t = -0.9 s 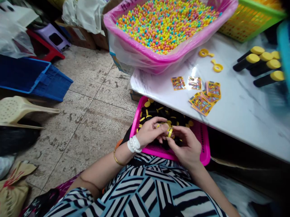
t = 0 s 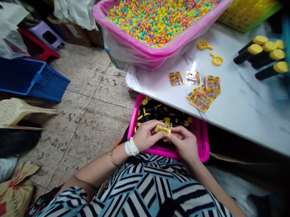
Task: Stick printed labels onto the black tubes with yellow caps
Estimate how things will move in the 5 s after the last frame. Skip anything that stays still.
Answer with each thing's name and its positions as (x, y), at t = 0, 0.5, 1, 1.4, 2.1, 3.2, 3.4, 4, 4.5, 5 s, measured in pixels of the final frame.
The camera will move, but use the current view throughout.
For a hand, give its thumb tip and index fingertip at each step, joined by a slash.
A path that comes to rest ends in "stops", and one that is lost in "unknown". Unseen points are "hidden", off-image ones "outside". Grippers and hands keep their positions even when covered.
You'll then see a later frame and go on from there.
black tube with yellow cap: (164, 130) (168, 135) (166, 140) (164, 143) (169, 136) (159, 158) (161, 161) (150, 169) (144, 169) (156, 160)
printed yellow label sleeve: (162, 129) (167, 133) (165, 139) (164, 141) (169, 136) (158, 157) (161, 159) (149, 168) (143, 168) (155, 159)
left hand: (168, 133)/(166, 129) (168, 129)/(165, 134) (167, 129)/(166, 139) (170, 129)/(167, 140) (171, 142)/(173, 135) (161, 156)/(157, 151) (162, 163)/(159, 153) (149, 170)/(150, 158) (146, 168)/(146, 160) (159, 155)/(155, 156)
right hand: (166, 136)/(168, 132) (171, 139)/(173, 136) (170, 144)/(170, 138) (171, 147)/(168, 146) (171, 141)/(170, 141) (163, 161)/(166, 152) (161, 167)/(165, 158) (155, 175)/(154, 164) (149, 173)/(147, 164) (159, 163)/(157, 164)

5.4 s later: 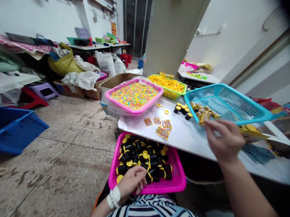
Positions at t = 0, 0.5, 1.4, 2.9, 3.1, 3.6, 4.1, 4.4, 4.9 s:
black tube with yellow cap: (189, 116) (189, 116) (189, 116) (189, 116) (189, 116) (193, 125) (184, 128) (180, 125) (180, 125)
printed yellow label sleeve: (167, 124) (168, 122) (165, 123) (165, 118) stops
bunch of three black tubes with yellow caps: (179, 108) (179, 108) (179, 108) (177, 106) (173, 107) (173, 111) stops
left hand: (148, 171)/(147, 174) (156, 179)/(155, 184) (165, 122)/(166, 124) (163, 116)/(161, 121) stops
right hand: (201, 129)/(203, 123) (169, 123)/(168, 123) (169, 121)/(169, 128) (171, 108)/(174, 105) (168, 109)/(171, 108) (189, 118)/(192, 110) (184, 124)/(181, 120) (179, 115)/(178, 110) (189, 117)/(187, 115)

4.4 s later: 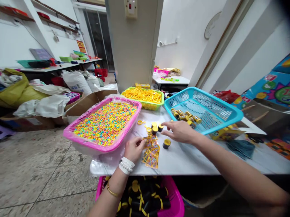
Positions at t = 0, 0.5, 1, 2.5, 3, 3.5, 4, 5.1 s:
printed yellow label sleeve: (148, 139) (147, 139) (148, 139) (152, 174) (151, 173) (149, 171) (154, 175) (143, 176)
black tube with yellow cap: (171, 128) (171, 129) (163, 138) stops
left hand: (145, 140)/(145, 145) (145, 140)/(145, 145) (144, 140)/(144, 145) (149, 179)/(151, 182) (149, 178)/(149, 180) (149, 177)/(145, 175) (150, 178)/(144, 175) (143, 175)/(142, 178)
right hand: (163, 134)/(161, 126) (174, 129)/(171, 126) (182, 136)/(179, 123) (157, 173)/(159, 183) (158, 176)/(158, 182) (158, 173)/(157, 177) (159, 180)/(156, 183) (157, 167)/(158, 160)

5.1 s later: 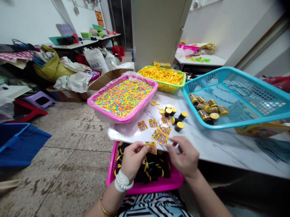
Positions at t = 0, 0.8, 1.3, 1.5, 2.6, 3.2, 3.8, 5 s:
black tube with yellow cap: (179, 127) (171, 143) (166, 145) (166, 144) (158, 159) (156, 161) (156, 161) (207, 104)
printed yellow label sleeve: (151, 147) (159, 144) (158, 145) (157, 143) (154, 155) (156, 160) (156, 158) (205, 104)
left hand: (151, 146)/(150, 149) (157, 141)/(155, 144) (156, 140)/(155, 145) (154, 141)/(155, 144) (157, 154)/(158, 155) (152, 152)/(156, 160) (156, 156)/(157, 164) (159, 152)/(160, 153)
right hand: (165, 143)/(167, 137) (169, 144)/(170, 139) (163, 148)/(167, 143) (163, 148)/(169, 141) (160, 163)/(157, 155) (162, 166)/(159, 160) (161, 165)/(157, 160) (188, 115)/(188, 107)

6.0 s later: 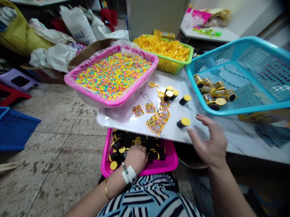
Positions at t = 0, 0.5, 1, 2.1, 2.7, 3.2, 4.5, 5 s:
black tube with yellow cap: (183, 123) (183, 123) (182, 123) (182, 123) (171, 140) (167, 141) (154, 147) (156, 147)
printed yellow label sleeve: (155, 125) (156, 126) (155, 131) (150, 142) (154, 142) (155, 142) (151, 145) (154, 146)
left hand: (147, 156)/(144, 154) (156, 138)/(157, 126) (148, 136)/(154, 130) (149, 143)/(148, 147) (152, 139)/(149, 141) (153, 138)/(151, 141) (156, 148)/(155, 141) (156, 146)/(157, 142)
right hand: (188, 131)/(196, 118) (178, 126)/(186, 116) (176, 144)/(168, 140) (151, 148)/(150, 151) (173, 145)/(170, 133) (165, 144)/(168, 135) (160, 155)/(159, 144) (159, 155)/(160, 145)

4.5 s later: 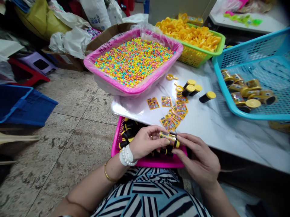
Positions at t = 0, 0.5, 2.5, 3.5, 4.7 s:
black tube with yellow cap: (208, 97) (208, 97) (208, 97) (208, 97) (179, 137)
printed yellow label sleeve: (153, 103) (153, 103) (167, 118) (162, 142) (165, 133)
left hand: (175, 142)/(172, 135) (175, 140)/(175, 136) (163, 115)/(163, 115) (162, 140)/(160, 141) (164, 127)/(161, 131)
right hand: (176, 150)/(179, 139) (175, 150)/(179, 140) (189, 135)/(184, 124) (179, 135)/(176, 133) (177, 141)/(181, 133)

